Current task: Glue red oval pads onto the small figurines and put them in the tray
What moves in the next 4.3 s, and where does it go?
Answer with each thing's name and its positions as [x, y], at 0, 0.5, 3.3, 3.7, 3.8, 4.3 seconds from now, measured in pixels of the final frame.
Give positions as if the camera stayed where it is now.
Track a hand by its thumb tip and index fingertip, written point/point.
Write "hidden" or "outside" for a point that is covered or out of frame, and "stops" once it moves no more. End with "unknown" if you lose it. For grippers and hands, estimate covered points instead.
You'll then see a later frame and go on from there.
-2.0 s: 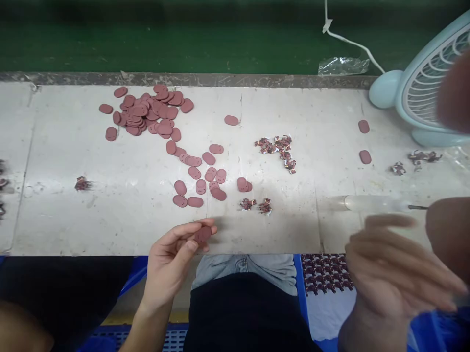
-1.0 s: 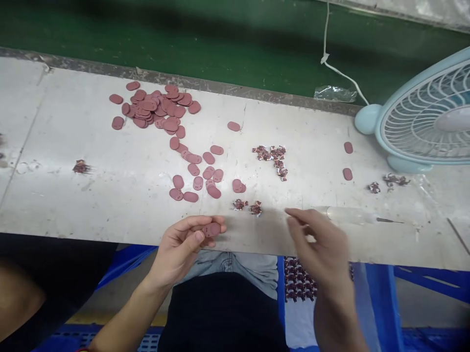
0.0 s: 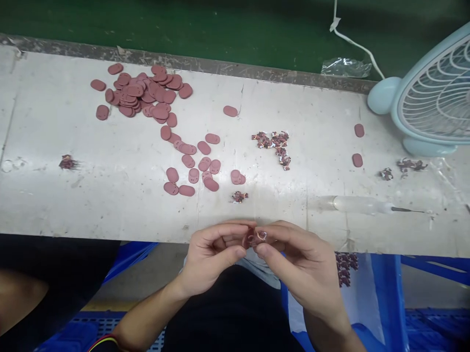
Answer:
red oval pad: [236, 177] [236, 177] hidden hidden hidden [225, 221]
left hand: [245, 249]/[247, 230] [249, 251]/[247, 248] unknown
right hand: [260, 246]/[258, 234] [258, 248]/[255, 239] [373, 275]/[377, 275] [376, 257]/[359, 245] [393, 241]/[352, 219] [388, 206]/[353, 193]

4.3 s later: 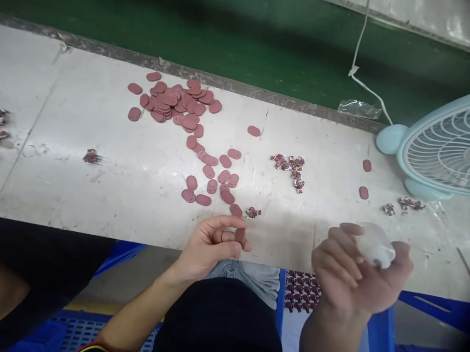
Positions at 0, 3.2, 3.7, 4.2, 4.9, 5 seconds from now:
red oval pad: [240, 238] [266, 256] [249, 250] [229, 252] [221, 249] [220, 251]
translucent glue bottle with needle tip: [375, 244] hidden [325, 225] stops
left hand: [244, 244]/[243, 227] [261, 257]/[270, 242] [243, 250]/[254, 238] [223, 252]/[232, 238] [215, 252]/[223, 238] [214, 253]/[222, 238]

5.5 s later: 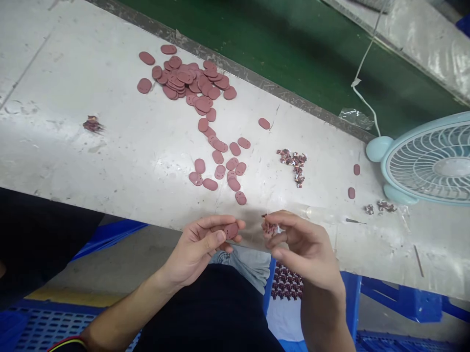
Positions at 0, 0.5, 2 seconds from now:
red oval pad: [231, 231] [245, 237] [257, 246]
small red and silver figurine: [271, 229] [274, 240] [268, 246]
left hand: [227, 231]/[235, 219] [239, 239]/[248, 225] [251, 250]/[255, 251]
right hand: [271, 238]/[267, 221] [273, 245]/[283, 222] [268, 254]/[270, 241]

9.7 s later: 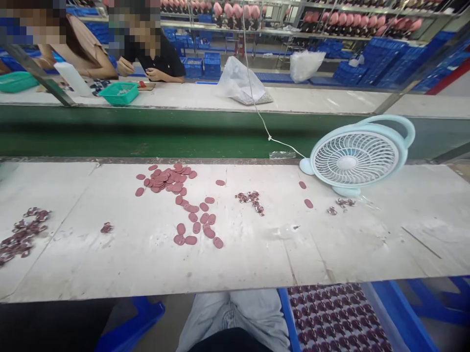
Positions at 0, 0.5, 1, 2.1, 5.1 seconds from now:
red oval pad: [218, 242] [218, 242] [218, 242] hidden [246, 273]
bunch of small red and silver figurines: [249, 198] [249, 198] [242, 198] [249, 230] [249, 230]

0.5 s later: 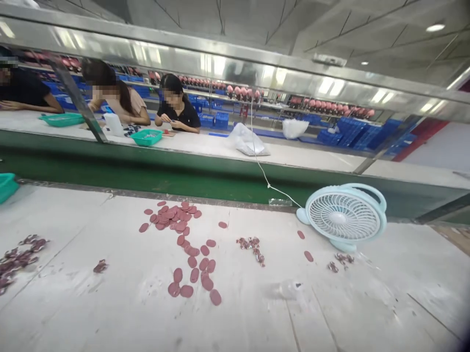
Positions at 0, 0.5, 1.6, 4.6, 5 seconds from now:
red oval pad: [215, 297] [215, 297] hidden [247, 340] [247, 338]
bunch of small red and silver figurines: [250, 244] [243, 242] [250, 280] stops

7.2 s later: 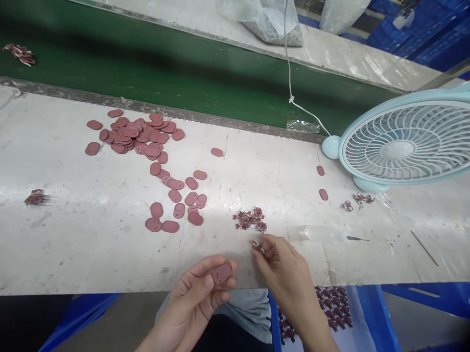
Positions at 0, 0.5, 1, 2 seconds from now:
red oval pad: [222, 273] [227, 271] [237, 285] [239, 283]
small red and silver figurine: [258, 246] [259, 269] [249, 284] [248, 278]
left hand: [215, 272]/[221, 259] [221, 272]/[226, 257] [234, 286]/[235, 274] [238, 285]/[239, 292]
right hand: [258, 249]/[257, 240] [266, 278]/[257, 263] [248, 287]/[239, 281] [247, 283]/[242, 280]

